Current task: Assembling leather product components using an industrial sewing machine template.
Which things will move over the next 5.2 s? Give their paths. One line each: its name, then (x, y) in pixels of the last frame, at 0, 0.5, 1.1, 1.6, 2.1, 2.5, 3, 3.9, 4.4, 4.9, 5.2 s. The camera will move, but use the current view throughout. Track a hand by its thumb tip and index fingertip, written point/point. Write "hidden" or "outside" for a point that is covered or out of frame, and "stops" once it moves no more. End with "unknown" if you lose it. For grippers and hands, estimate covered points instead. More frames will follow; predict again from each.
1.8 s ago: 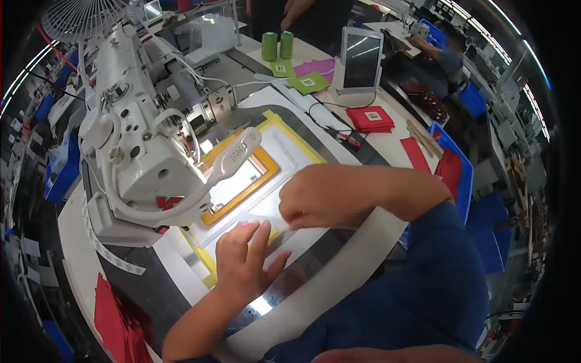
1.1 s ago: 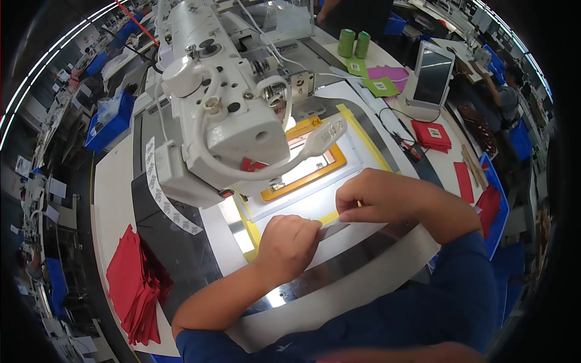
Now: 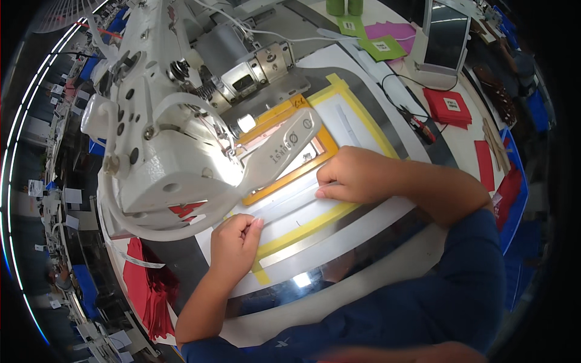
translucent white tape strip: (289, 205) (296, 197) (307, 183) (311, 180) (311, 180) (328, 167) (320, 175) (276, 199) (270, 208) stops
left hand: (261, 222)/(255, 228) (274, 230)/(262, 223) (324, 261)/(316, 204) (328, 252)/(318, 196) (335, 242)/(319, 186) (336, 242)/(319, 187) (338, 242)/(320, 184) (303, 262)/(283, 212) (311, 255)/(288, 210) (147, 284)/(138, 277) (147, 298)/(145, 293)
right hand: (321, 195)/(334, 190) (326, 182)/(343, 180) (330, 170)/(344, 166) (350, 206)/(333, 170) (347, 207)/(326, 170) (345, 207)/(330, 174) (333, 176)/(323, 161) (308, 181)/(293, 166) (299, 194)/(283, 184) (332, 198)/(317, 179) (316, 212)/(305, 194)

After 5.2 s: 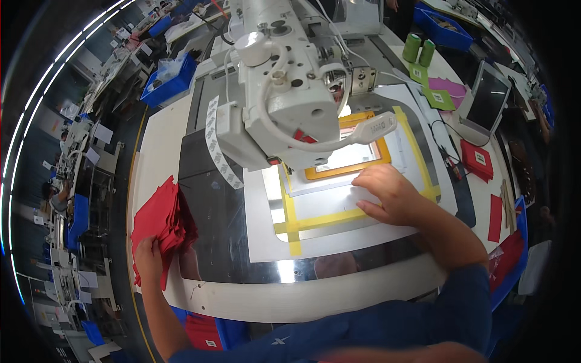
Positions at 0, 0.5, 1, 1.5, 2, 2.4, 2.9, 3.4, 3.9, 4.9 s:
large red leather panel: (154, 221) (158, 213) (156, 201) (159, 206) (118, 212) (125, 128) (229, 186) (228, 186) (233, 183) (300, 169)
left hand: (153, 243)/(152, 238) (141, 236)/(135, 225) (149, 221)/(140, 210) (150, 236)/(139, 218) (106, 220)/(94, 207) (136, 178)/(123, 156) (262, 230)/(249, 199) (263, 235)/(251, 204) unknown
right hand: (361, 203)/(358, 185) (356, 200)/(354, 179) (350, 203)/(348, 181) (347, 206)/(345, 185) (347, 208)/(343, 186) (352, 210)/(346, 188) (347, 223)/(344, 208) (300, 223)/(294, 200) (292, 225)/(296, 207) (333, 223)/(342, 205)

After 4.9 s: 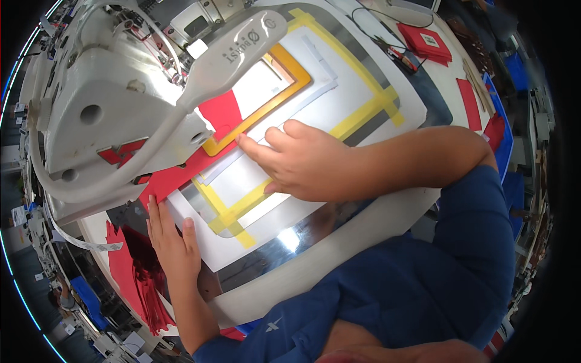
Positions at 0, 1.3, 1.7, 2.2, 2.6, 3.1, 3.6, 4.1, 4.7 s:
large red leather panel: (191, 159) (256, 102) (259, 101) (258, 100) (224, 107) (247, 100) (277, 104) (254, 121) (254, 121)
left hand: (187, 219)/(160, 202) (255, 216)/(221, 178) (260, 219)/(225, 181) (257, 218)/(223, 183) (250, 214)/(211, 177) (251, 207)/(209, 179) (244, 209)/(206, 182) (272, 197)/(245, 179) (370, 199)/(365, 163)
right hand: (275, 187)/(274, 160) (337, 142)/(340, 117) (342, 129)/(348, 109) (341, 127)/(344, 115) (349, 121)/(351, 109) (351, 120)/(352, 108) (344, 126)/(343, 114) (329, 98)/(331, 78) outside

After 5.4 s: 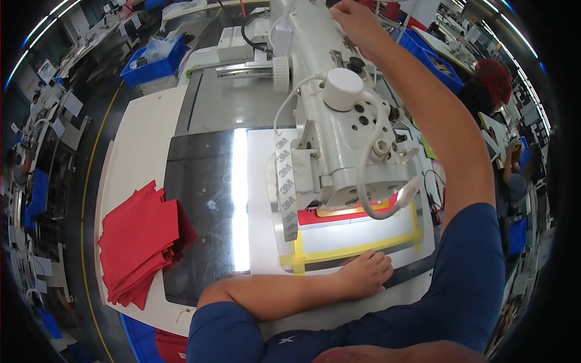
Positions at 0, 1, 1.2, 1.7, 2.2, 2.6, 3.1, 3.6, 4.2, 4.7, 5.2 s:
right hand: (328, 11)/(329, 16) (369, 60)/(369, 58) (338, 51)/(341, 51) (350, 49)/(349, 46) (351, 50)/(352, 46) (360, 50)/(362, 48) stops

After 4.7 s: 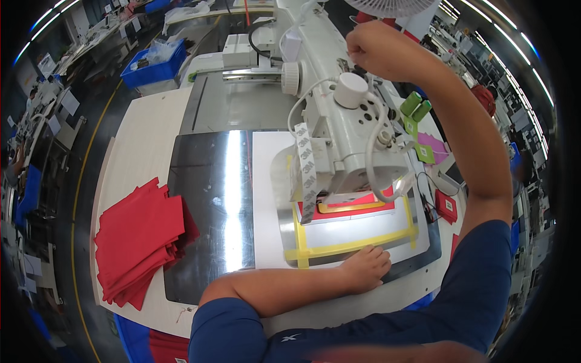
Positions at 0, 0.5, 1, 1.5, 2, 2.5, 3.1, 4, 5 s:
left hand: (378, 284)/(387, 263) (376, 284)/(386, 263) (376, 285)/(387, 264) (376, 284)/(386, 263) (376, 285)/(386, 264) (375, 284)/(385, 262) (342, 270)/(346, 236) (316, 271)/(306, 229) (322, 246)/(320, 210)
right hand: (360, 58)/(363, 58) (358, 59)/(360, 59) (371, 56)/(372, 56) (373, 68)/(376, 68) (346, 71)/(368, 68) (360, 78)/(381, 77) (392, 197)/(398, 199) (383, 238)/(386, 232) (375, 234)/(379, 224)

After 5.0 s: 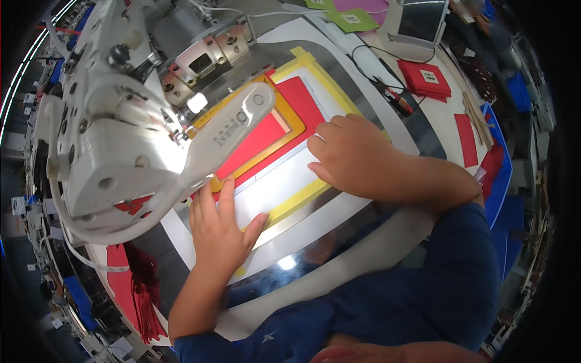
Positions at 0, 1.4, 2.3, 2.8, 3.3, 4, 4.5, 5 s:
small red leather piece with label: (426, 78) (426, 78) (451, 95) (238, 151) (238, 146) (236, 153) (233, 158) (230, 162)
left hand: (259, 217)/(227, 181) (261, 218)/(225, 190) (257, 210)/(219, 185) (256, 217)/(225, 180) (246, 217)/(217, 180) (241, 214)/(213, 185) (240, 210)/(225, 193) (242, 211)/(220, 182)
right hand: (323, 170)/(325, 154) (330, 121)/(331, 109) (457, 89)/(452, 79) (245, 130)/(236, 132) (237, 133)/(234, 134) (237, 150)/(235, 147) (242, 163)/(226, 171) (231, 155)/(226, 157)

